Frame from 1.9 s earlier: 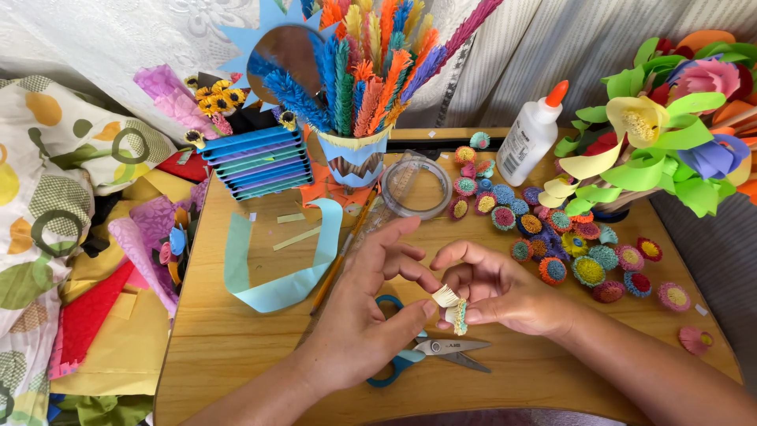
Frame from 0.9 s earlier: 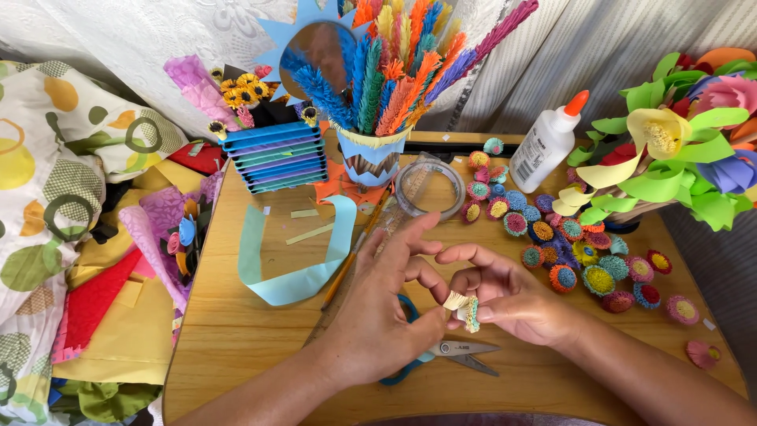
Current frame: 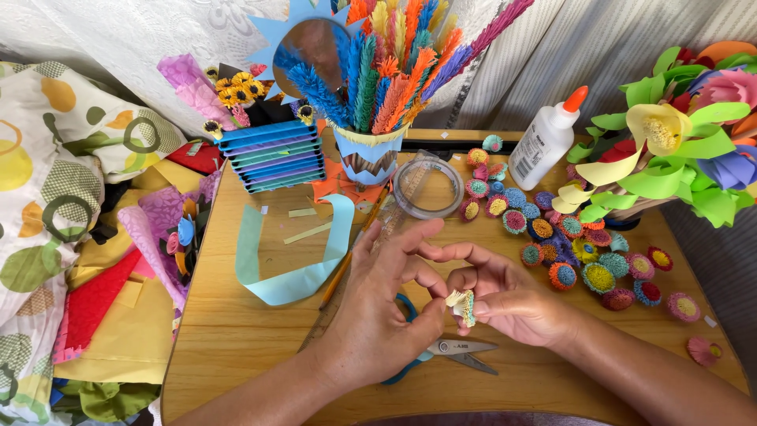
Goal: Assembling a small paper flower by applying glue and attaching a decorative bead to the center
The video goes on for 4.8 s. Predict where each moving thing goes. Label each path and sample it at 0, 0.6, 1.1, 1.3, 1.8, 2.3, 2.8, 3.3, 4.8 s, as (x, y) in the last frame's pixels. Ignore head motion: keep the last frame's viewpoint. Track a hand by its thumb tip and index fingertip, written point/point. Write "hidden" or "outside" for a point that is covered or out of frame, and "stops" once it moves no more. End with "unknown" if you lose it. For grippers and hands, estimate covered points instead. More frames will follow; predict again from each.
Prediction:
left hand: (440, 303)/(437, 228) (446, 302)/(465, 259) (441, 300)/(479, 284) (444, 298)/(477, 281) (452, 296)/(462, 251) (450, 309)/(447, 229) (449, 300)/(431, 219) (445, 300)/(451, 246) (446, 297)/(415, 211)
right hand: (469, 310)/(435, 258) (473, 306)/(449, 260) (468, 297)/(451, 259) (469, 289)/(452, 257) (463, 298)/(444, 264) (472, 305)/(458, 283) (469, 309)/(458, 289) (467, 302)/(456, 287) (480, 307)/(481, 306)

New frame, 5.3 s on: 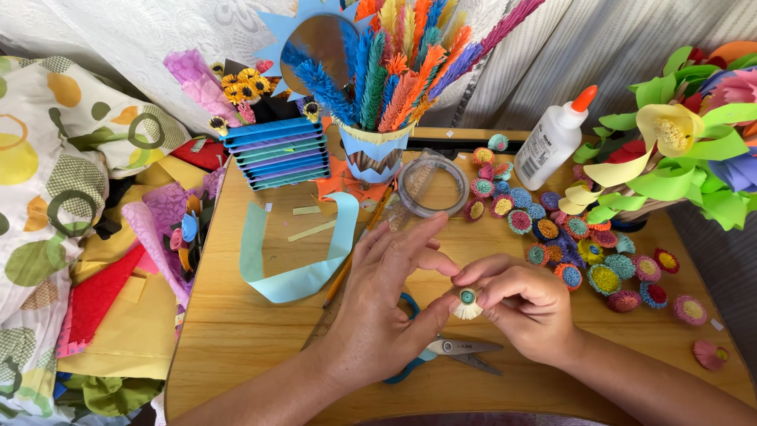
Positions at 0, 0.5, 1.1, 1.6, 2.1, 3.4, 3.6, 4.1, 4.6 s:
small cream fringed paper flower with teal center: (467, 302) (465, 294) (465, 285) (461, 276) (461, 287) (467, 281) (463, 285) (463, 294) (465, 287)
left hand: (455, 296)/(443, 224) (461, 296)/(449, 229) (448, 294)/(450, 232) (448, 298)/(452, 237) (449, 287)/(445, 234) (457, 300)/(454, 237) (458, 304)/(458, 240) (447, 304)/(460, 246) (451, 304)/(459, 247)
right hand: (478, 298)/(483, 305) (465, 313)/(474, 282) (467, 295)/(474, 242) (480, 283)/(474, 230) (469, 295)/(470, 253) (474, 293)/(481, 253) (469, 299)/(472, 259) (461, 312)/(462, 289) (464, 307)/(473, 284)

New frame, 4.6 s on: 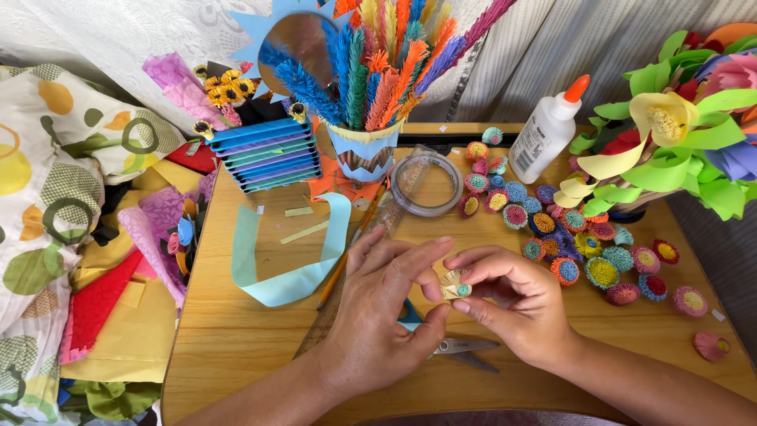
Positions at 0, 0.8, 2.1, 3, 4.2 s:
left hand: (442, 305)/(448, 247) (432, 315)/(449, 288) (444, 295)/(451, 291) (444, 299)/(441, 290) (445, 297)/(436, 259)
right hand: (457, 306)/(465, 282) (456, 305)/(462, 283) (456, 311)/(466, 250) (456, 303)/(454, 276) (451, 312)/(447, 289)

